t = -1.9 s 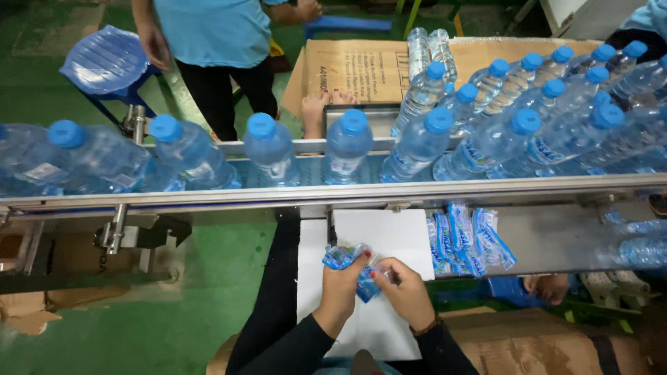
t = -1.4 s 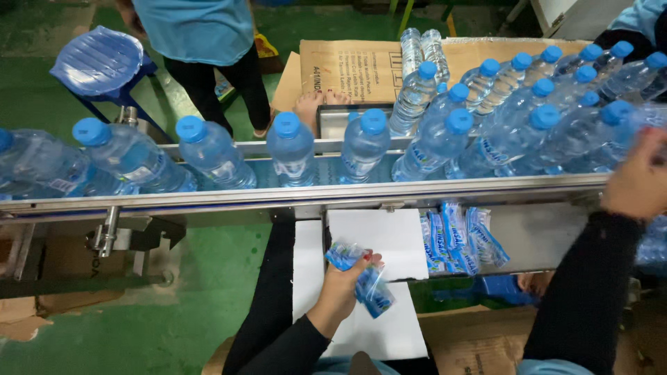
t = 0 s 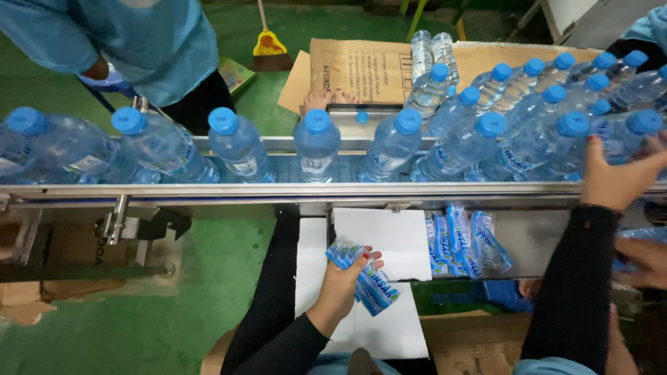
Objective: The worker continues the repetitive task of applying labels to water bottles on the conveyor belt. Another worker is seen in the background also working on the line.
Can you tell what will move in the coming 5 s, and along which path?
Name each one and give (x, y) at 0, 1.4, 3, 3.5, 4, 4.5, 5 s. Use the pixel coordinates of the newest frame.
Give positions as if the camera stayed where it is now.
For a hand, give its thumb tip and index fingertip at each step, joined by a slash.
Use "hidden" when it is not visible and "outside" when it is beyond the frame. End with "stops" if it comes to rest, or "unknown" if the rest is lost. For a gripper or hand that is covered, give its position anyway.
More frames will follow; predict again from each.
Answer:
bunch of blue sleeve labels: (363, 276) (358, 279) (362, 286) (363, 293) (367, 296) (415, 252) (393, 238)
small stack of blue sleeve labels: (461, 237) (461, 237) (461, 237) (462, 224) (476, 220) (472, 232) hidden
left hand: (367, 260)/(371, 254) (364, 269)/(369, 257) (365, 268)/(371, 265) (366, 282)/(374, 266) (371, 287)/(379, 271) (439, 233)/(427, 231) (397, 214)/(400, 210)

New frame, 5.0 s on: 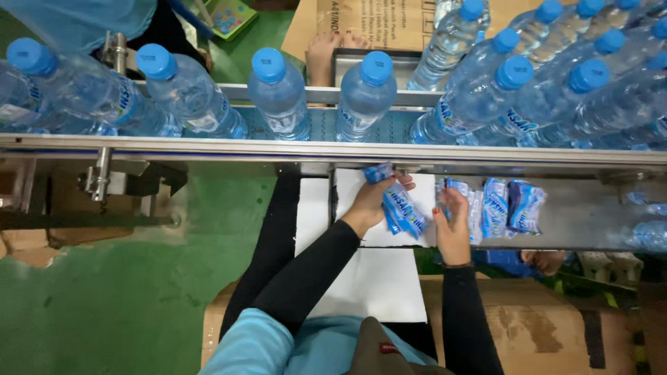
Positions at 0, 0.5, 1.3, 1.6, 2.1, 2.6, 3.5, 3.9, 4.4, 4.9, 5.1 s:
bunch of blue sleeve labels: (396, 203) (348, 221) (345, 234) (355, 201) (353, 224) (357, 224) (352, 222) (367, 213) (337, 219) (328, 218) (322, 217)
blue sleeve label: hidden hidden hidden (376, 224) outside hidden hidden hidden hidden hidden hidden
blue sleeve label: hidden hidden hidden hidden hidden hidden hidden hidden (459, 188) (438, 93) hidden
left hand: (403, 178)/(407, 174) (355, 205)/(361, 203) (359, 235)/(362, 221) (379, 203)/(373, 199) (367, 217)/(366, 214) (369, 214)/(371, 211) (364, 211)/(369, 208) (387, 200)/(385, 200) (359, 212)/(350, 203) (345, 209)/(338, 194) (344, 203)/(333, 193)
right hand: (433, 214)/(446, 194) (433, 225)/(433, 223) (466, 124)/(552, 106) (384, 231)/(390, 219) (660, 122)/(648, 127) (497, 102)/(603, 73) (514, 206)/(513, 200) (410, 205)/(411, 204) (479, 189)/(477, 202) (419, 105)/(478, 66) (392, 127)/(464, 87)

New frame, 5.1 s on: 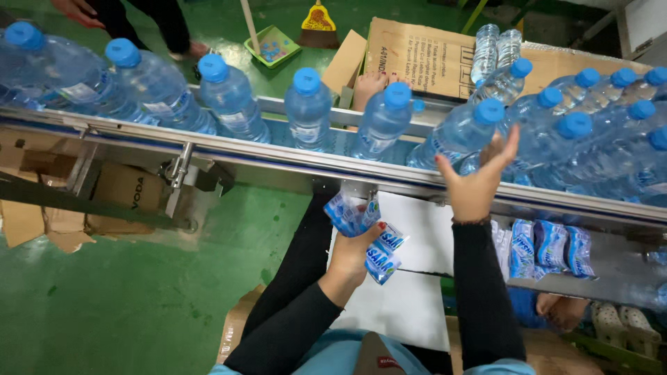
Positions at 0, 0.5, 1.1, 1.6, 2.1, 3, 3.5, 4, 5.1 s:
bunch of blue sleeve labels: (364, 235) (379, 244) (375, 249) (386, 256) (379, 252) (380, 250) (369, 254) (333, 271) (279, 225)
blue sleeve label: hidden hidden hidden (418, 250) (577, 149) hidden hidden hidden hidden
blue sleeve label: hidden hidden hidden hidden hidden (578, 214) outside hidden hidden
left hand: (388, 225)/(375, 214) (390, 234)/(389, 220) (387, 236)/(387, 238) (397, 244)/(396, 245) (388, 241)/(397, 241) (384, 242)/(388, 234) (381, 244)/(383, 244) (343, 263)/(350, 258) (282, 253)/(279, 256)
right hand: (443, 161)/(517, 134) (458, 230)/(454, 231) (478, 162)/(558, 153) (451, 258)/(444, 255) (554, 148)/(608, 146) (623, 230)/(603, 230) (659, 156)/outside (561, 169)/(634, 178) unknown

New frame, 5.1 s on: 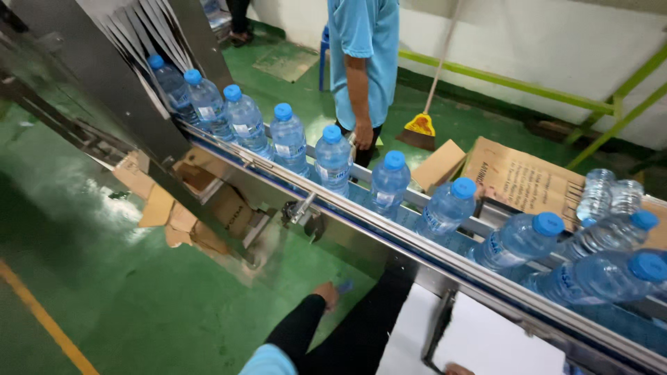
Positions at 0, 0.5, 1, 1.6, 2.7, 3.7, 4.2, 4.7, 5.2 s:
bunch of blue sleeve labels: (343, 288) hidden hidden (312, 301) (461, 368) (469, 354) (450, 361) (457, 367) (458, 368)
white sheet: (500, 342) (500, 342) (500, 342) (500, 342) (513, 354) (495, 357) stops
left hand: (336, 316)/(333, 317) (364, 320)/(360, 319) (347, 324)/(339, 324) (315, 288)/(322, 287) outside/(486, 362) (452, 370)/(471, 345) (448, 373)/(467, 359) (451, 371)/(469, 363) (451, 372)/(470, 365)

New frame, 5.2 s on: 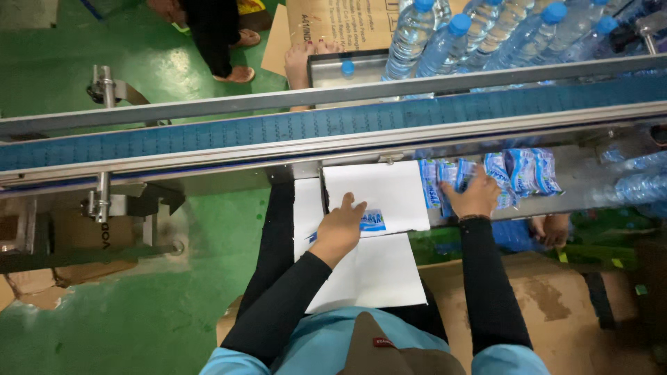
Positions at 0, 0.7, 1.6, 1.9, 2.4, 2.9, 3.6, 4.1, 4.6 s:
bunch of blue sleeve labels: (354, 224) (355, 224) (355, 225) (356, 224) (354, 208) (350, 221) (340, 236) (335, 231) (330, 234)
stack of blue sleeve labels: (499, 179) (499, 179) (475, 177) (474, 177) (484, 186) hidden hidden hidden hidden
left hand: (350, 231)/(363, 214) (349, 232)/(362, 212) (353, 233)/(363, 210) (347, 236)/(364, 210) (351, 224)/(343, 184) (365, 205)/(366, 204) (350, 223)/(353, 222) (343, 222)/(347, 219) (342, 227)/(341, 228)
right hand: (442, 189)/(478, 171) (463, 179)/(485, 179) (461, 185)/(494, 178) (460, 188)/(488, 181) (483, 178)/(492, 186) (362, 235)/(366, 202) (378, 231)/(375, 232) (364, 232)/(359, 236) (357, 238)/(354, 239)

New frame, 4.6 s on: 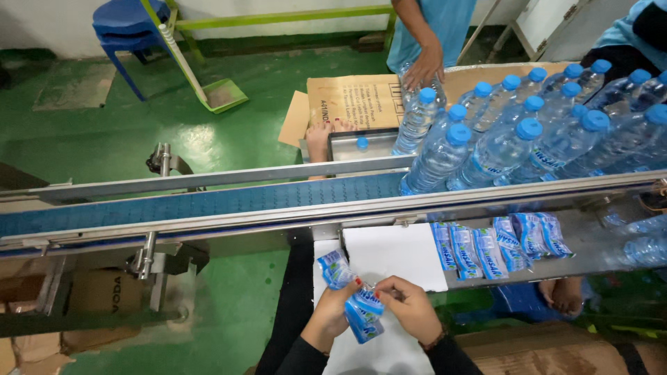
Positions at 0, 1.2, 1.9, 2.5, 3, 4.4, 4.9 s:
bunch of blue sleeve labels: (350, 295) (324, 275) (344, 286) (338, 282) (347, 283) (353, 281) (357, 285)
blue sleeve label: hidden hidden hidden hidden hidden (368, 282) (524, 179)
left hand: (362, 287)/(360, 289) (338, 268)/(333, 262) (352, 273)/(356, 271) (351, 272)/(347, 271) (351, 270)/(354, 261) (361, 270)/(358, 269) (361, 275)/(369, 270)
right hand: (378, 298)/(375, 299) (346, 263)/(356, 242) (535, 154)/(528, 158) (414, 207)/(451, 191) (472, 218)/(464, 223) (373, 281)/(370, 281) (530, 191)/(551, 197)

